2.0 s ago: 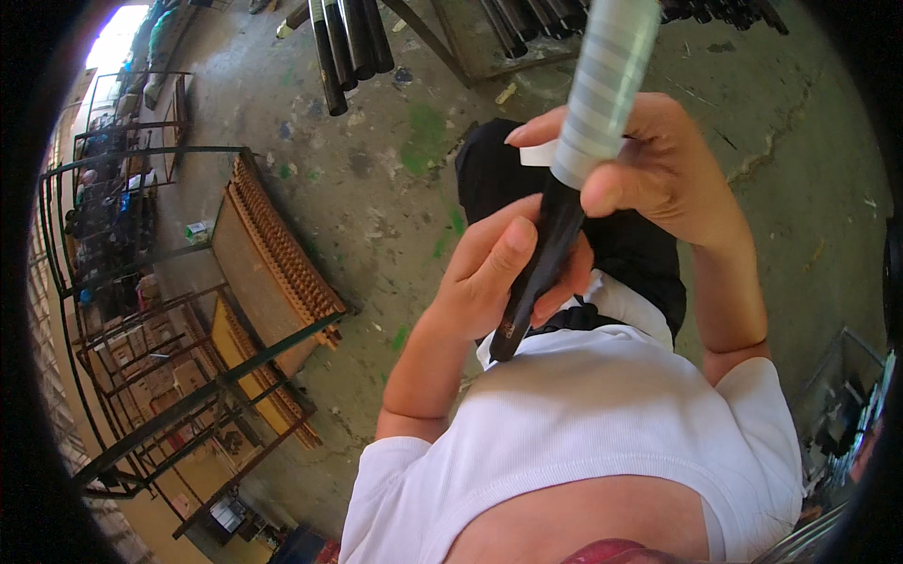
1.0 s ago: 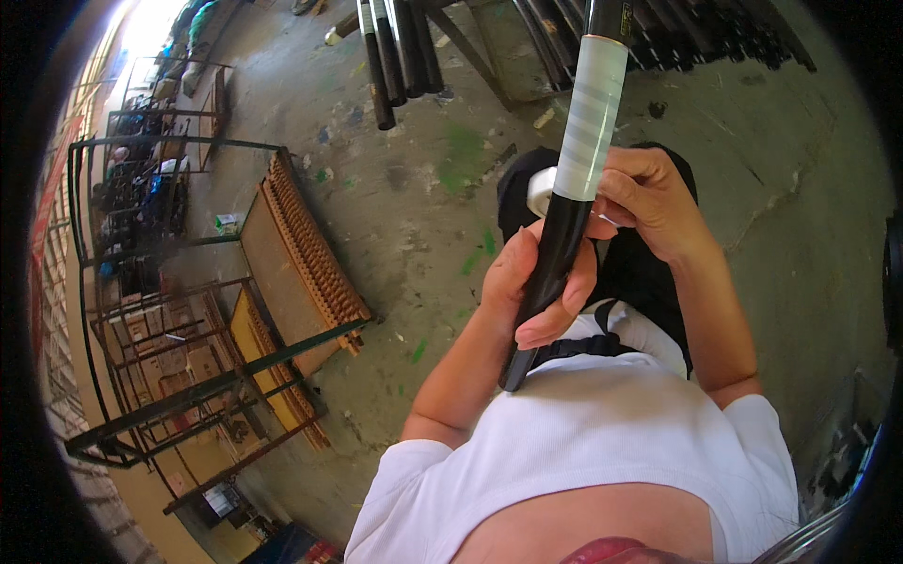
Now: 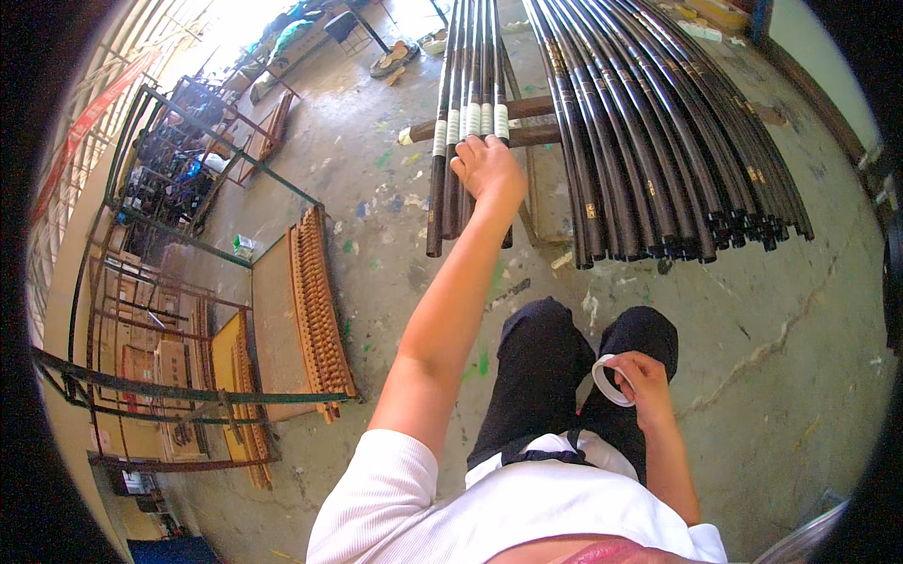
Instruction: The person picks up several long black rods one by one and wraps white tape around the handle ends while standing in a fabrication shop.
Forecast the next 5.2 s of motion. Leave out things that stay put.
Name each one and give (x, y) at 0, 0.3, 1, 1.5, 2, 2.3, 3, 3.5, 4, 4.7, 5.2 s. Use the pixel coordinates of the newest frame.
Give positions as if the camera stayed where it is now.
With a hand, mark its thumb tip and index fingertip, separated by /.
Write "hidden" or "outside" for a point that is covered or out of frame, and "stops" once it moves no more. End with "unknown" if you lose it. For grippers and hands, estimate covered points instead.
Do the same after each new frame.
white tape roll: (614, 379) (615, 381) (618, 387) (638, 356) (634, 379) (625, 376) (642, 368) (648, 388) (652, 391) (650, 395) (645, 388)
long black rod with gold markings: hidden hidden (544, 134) (523, 252) (581, 306) (573, 308) (598, 323) (602, 345) (604, 351) stops
long black rod with gold markings: hidden hidden (560, 136) (554, 229) stops
left hand: (503, 160)/(491, 148) (561, 168)/(539, 145) (563, 158)/(543, 168) (549, 285)/(527, 229) (620, 406)/(599, 362) (594, 389)/(583, 342) (577, 400)/(566, 343) (579, 401)/(581, 358) (578, 404)/(583, 363) (575, 419)/(572, 359) (572, 408)/(575, 350)
right hand: (620, 359)/(610, 365) (620, 362)/(610, 367) (625, 370)/(613, 372) (657, 376)/(652, 314) (638, 421)/(648, 349) (621, 399)/(623, 387) (605, 360)/(611, 370) (605, 376)/(612, 385) (609, 379)/(614, 390) (605, 386)/(615, 397) (604, 379)/(611, 388)

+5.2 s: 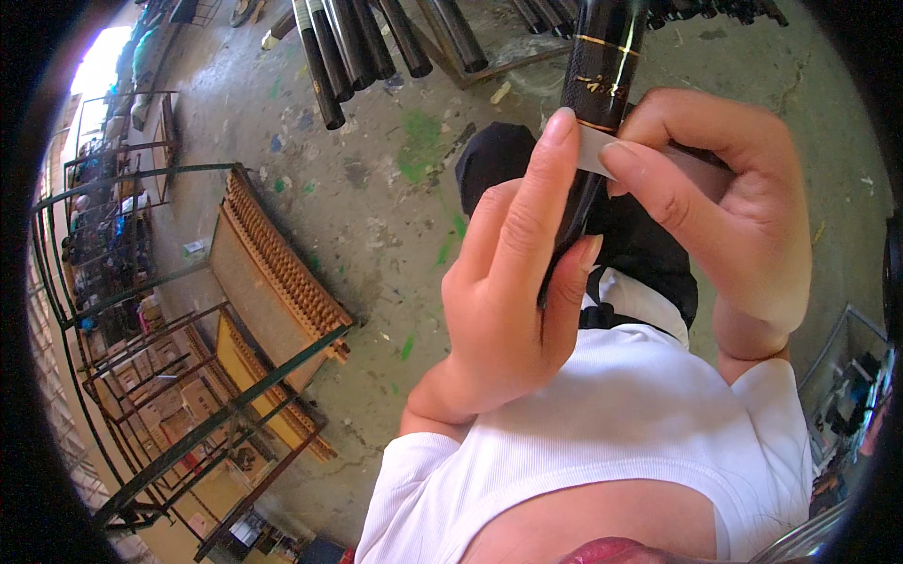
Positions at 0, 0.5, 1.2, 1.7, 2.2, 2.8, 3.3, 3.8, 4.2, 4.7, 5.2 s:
white tape roll: (694, 169) (683, 179) (680, 183) (687, 190) (671, 192) (654, 191) (641, 192) (559, 176) (557, 176) (563, 160) (550, 184)
long black rod with gold markings: (593, 134) (579, 142) (503, 168) (512, 173) (505, 178) (515, 186) (530, 186) (577, 197) (577, 186) (593, 168) (579, 188)
left hand: (584, 236)/(553, 138) (573, 252)/(528, 163) (560, 253)/(485, 213) (509, 244)/(525, 209) (508, 240)/(516, 198) (508, 257)/(518, 199) (553, 262)/(506, 198) (544, 260)/(562, 200) (569, 265)/(557, 220) (585, 283)/(505, 191) (587, 279)/(526, 201)
right hand: (623, 169)/(638, 185) (615, 182)/(632, 192) (676, 167)/(692, 179) (688, 180)/(710, 201) (663, 189)/(700, 205) (643, 185)/(683, 200) (634, 178)/(668, 196) (597, 206)/(559, 167) (596, 177)/(565, 143) (617, 191)/(589, 147) (592, 204)/(571, 159)

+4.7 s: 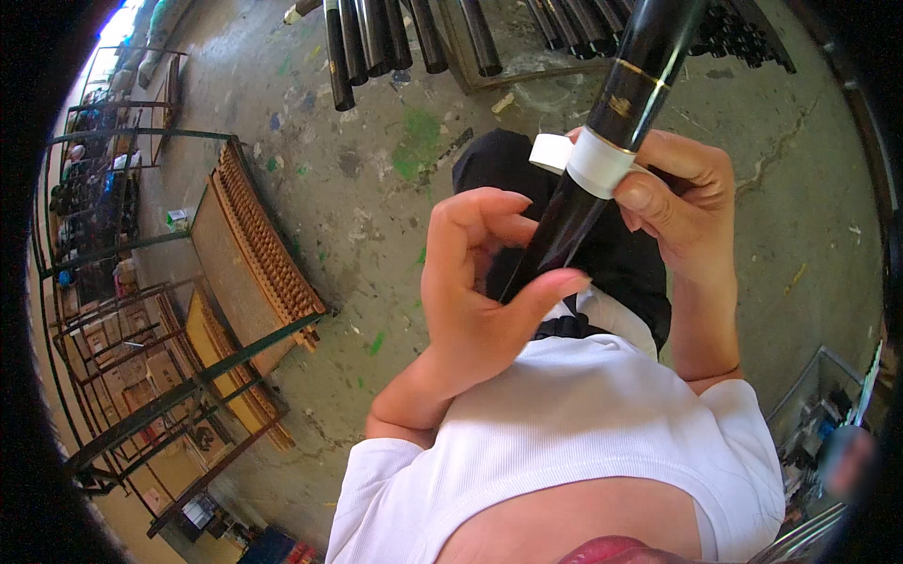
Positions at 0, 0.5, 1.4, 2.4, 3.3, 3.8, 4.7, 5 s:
white tape roll: (569, 158) (553, 180) (560, 182) (562, 184) (579, 185) (590, 185) (590, 181) (607, 169)
long black rod with gold markings: (595, 169) (575, 193) (587, 195) (587, 200) (619, 186) (622, 193) (648, 192) (638, 176)
left hand: (576, 275)/(509, 181) (580, 268)/(527, 193) (579, 273)/(532, 200) (556, 265)/(538, 195) (564, 279)/(568, 240) (548, 269)/(574, 227) (564, 284)/(566, 221) (587, 282)/(543, 218)
right hand: (615, 192)/(593, 150) (590, 203)/(575, 159) (599, 208)/(581, 158) (585, 213)/(570, 157) (602, 224)/(582, 172) (597, 220)/(576, 171) (622, 214)/(570, 169) (607, 192)/(589, 166)

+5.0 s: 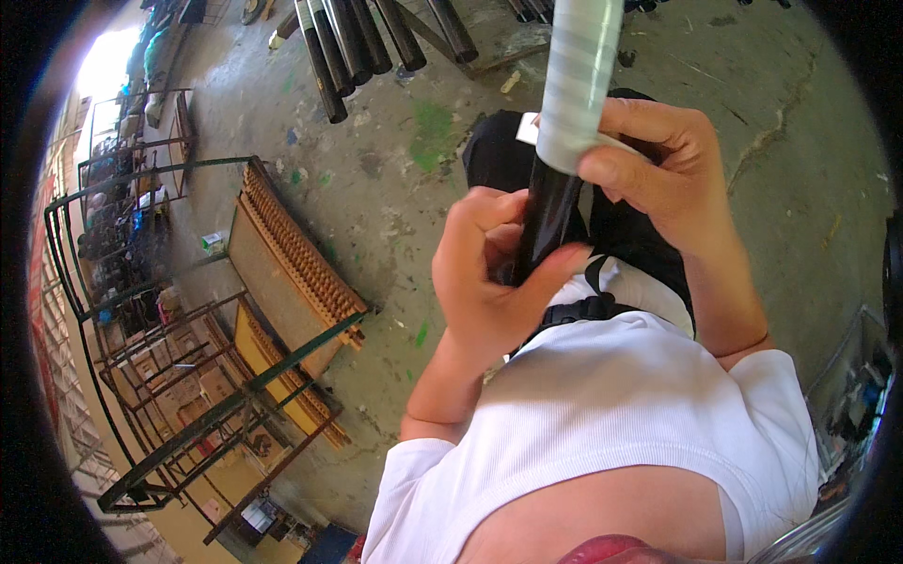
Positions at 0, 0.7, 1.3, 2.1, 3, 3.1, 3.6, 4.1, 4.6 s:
white tape roll: (578, 138) (549, 158) (598, 148) (581, 164) (604, 165) (606, 168) (621, 170) (610, 103) (605, 147)
long black rod with gold markings: (567, 144) (574, 171) (500, 159) (400, 8) outside stops
long black rod with gold markings: (451, 28) (451, 28) (451, 28) (451, 28) (451, 28) (451, 28) outside (394, 31) (511, 77)
left hand: (579, 261)/(530, 199) (518, 245)/(567, 210) (516, 255)/(510, 175) (464, 94)/(437, 58) outside outside outside (476, 73)/(429, 16) (589, 175)/(549, 134)
right hand: (580, 163)/(561, 138) (560, 217)/(527, 150) (593, 105)/(574, 112) (577, 139)/(565, 150) (600, 143)/(587, 147) (600, 145)/(588, 149) (622, 149)/(605, 145) (649, 136)/(622, 46) (640, 202)/(604, 105)

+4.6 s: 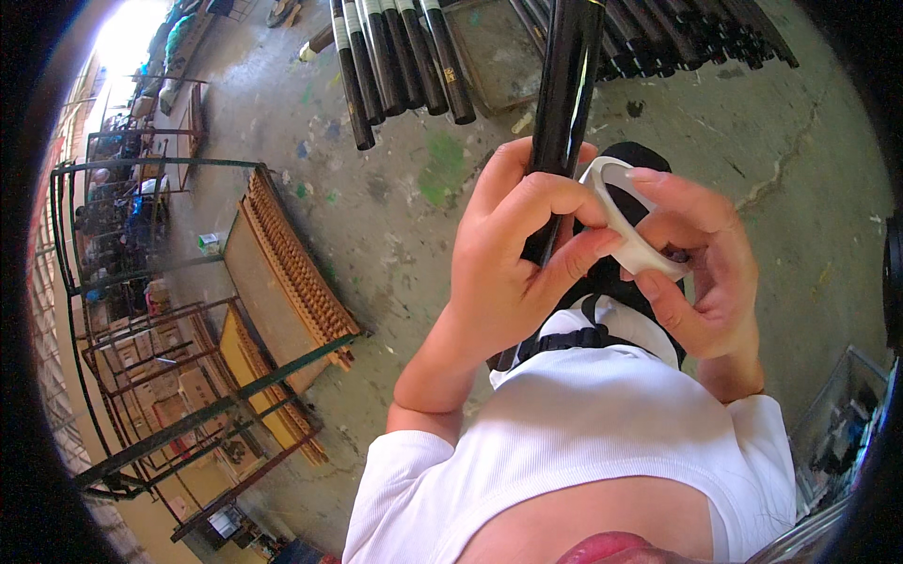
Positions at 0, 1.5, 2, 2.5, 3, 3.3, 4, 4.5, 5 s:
white tape roll: (634, 219) (677, 227) (689, 233) (692, 231) (688, 234) (679, 223) (698, 240) (679, 252) (660, 230)
long black rod with gold markings: (557, 141) (582, 181) (601, 188) (602, 194) (594, 199) (577, 208) (522, 231) (517, 233) (516, 242)
left hand: (615, 241)/(587, 202) (593, 251)/(567, 182) (601, 258)/(584, 183) (601, 279)/(562, 187) (590, 282)/(542, 194) (584, 286)/(528, 199) (543, 270)/(540, 235) (534, 279)/(533, 235) (507, 278)/(538, 214)
right hand: (655, 267)/(641, 184) (616, 196)/(625, 216) (631, 202)/(641, 222) (635, 210)/(642, 229) (626, 220)/(635, 232) (626, 223)/(639, 222) (702, 235)/(725, 246) (686, 247)/(714, 263) (654, 224)/(693, 239)

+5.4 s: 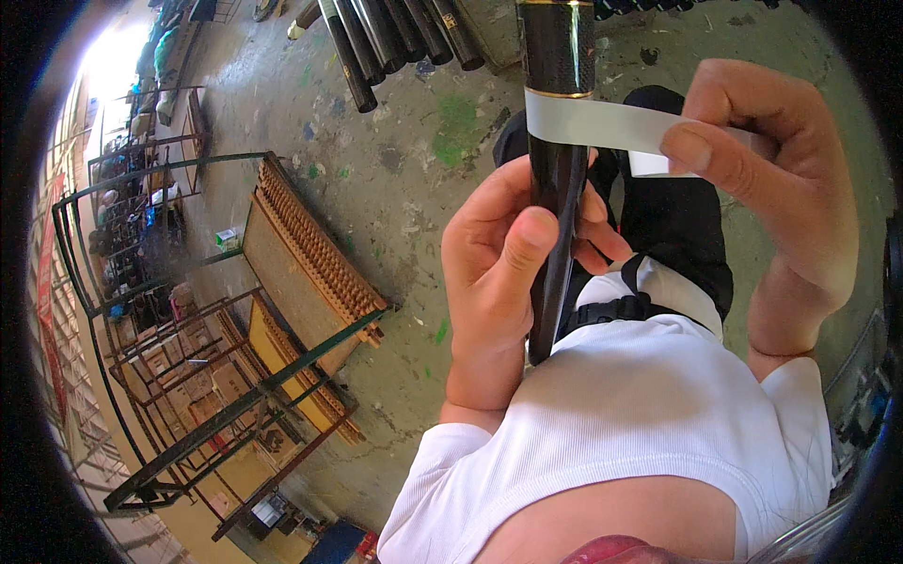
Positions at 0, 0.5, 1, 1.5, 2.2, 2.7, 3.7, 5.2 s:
white tape roll: (684, 161) (681, 167) (594, 142) (586, 120) (593, 149) (633, 136) (639, 129) (701, 119)
long black rod with gold markings: (557, 151) (572, 156) (612, 152) (623, 121) (629, 137) (658, 133) (674, 124) (670, 101)
left hand: (553, 208)/(563, 157) (592, 223)/(551, 163) (642, 273)/(588, 175) (593, 207)/(565, 163) (624, 236)/(609, 192) (664, 248)/(644, 208) (633, 264)/(626, 191) (667, 271)/(606, 177)
right hand: (679, 150)/(723, 169) (675, 143)/(715, 169) (622, 156)/(590, 125) (638, 146)/(612, 103) (648, 166)/(616, 114) (685, 171)/(636, 102) (699, 143)/(648, 104) (689, 148)/(665, 114)

